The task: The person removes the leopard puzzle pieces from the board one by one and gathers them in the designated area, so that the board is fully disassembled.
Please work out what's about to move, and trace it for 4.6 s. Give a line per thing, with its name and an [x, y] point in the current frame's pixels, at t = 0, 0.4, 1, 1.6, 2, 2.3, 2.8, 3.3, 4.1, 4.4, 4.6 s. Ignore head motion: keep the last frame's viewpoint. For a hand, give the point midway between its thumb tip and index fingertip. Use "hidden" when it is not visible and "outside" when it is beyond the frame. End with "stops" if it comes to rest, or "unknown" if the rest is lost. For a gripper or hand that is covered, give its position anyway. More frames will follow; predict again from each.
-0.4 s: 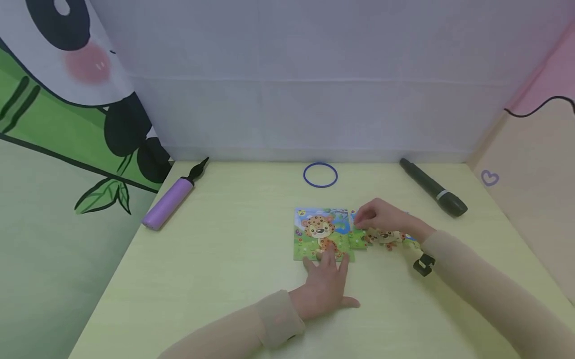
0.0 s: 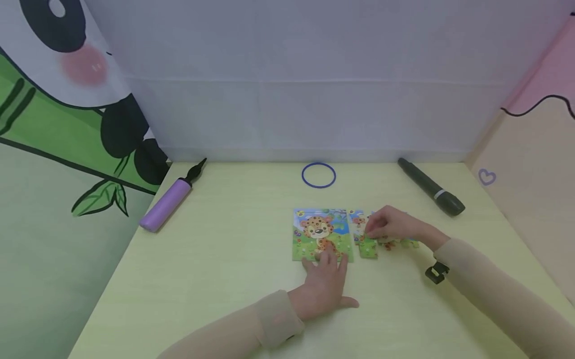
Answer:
right hand: [359, 235] [358, 241] [357, 243] [352, 239] [334, 234] [326, 232] [311, 235] [306, 238] stops

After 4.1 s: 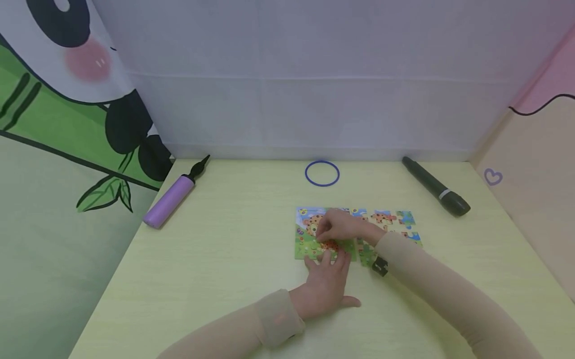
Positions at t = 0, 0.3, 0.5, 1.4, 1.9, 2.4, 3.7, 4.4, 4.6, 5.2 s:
leopard body puzzle piece: [328, 246] [328, 246] [328, 246] [328, 243] [331, 229] [360, 227] [396, 258] stops
right hand: [309, 239] [310, 239] [309, 238] [310, 233] [319, 218] [346, 214] [377, 247] [376, 246] [373, 243] [341, 235]

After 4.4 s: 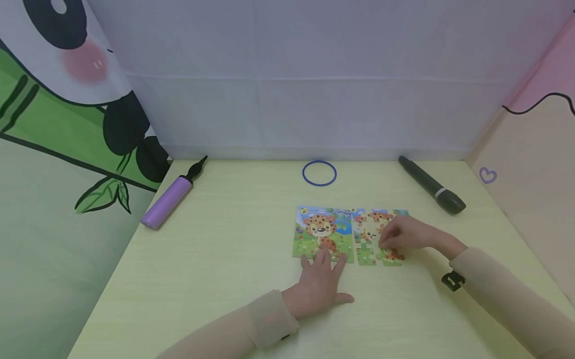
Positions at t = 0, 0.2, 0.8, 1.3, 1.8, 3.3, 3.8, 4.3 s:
green right-corner puzzle piece: [345, 249] [345, 249] [345, 249] [345, 249] [346, 249] [415, 249] [416, 256] [415, 257]
right hand: [373, 244] [370, 241] [339, 234] [332, 236] [332, 235] [402, 234] [404, 243] [402, 242]

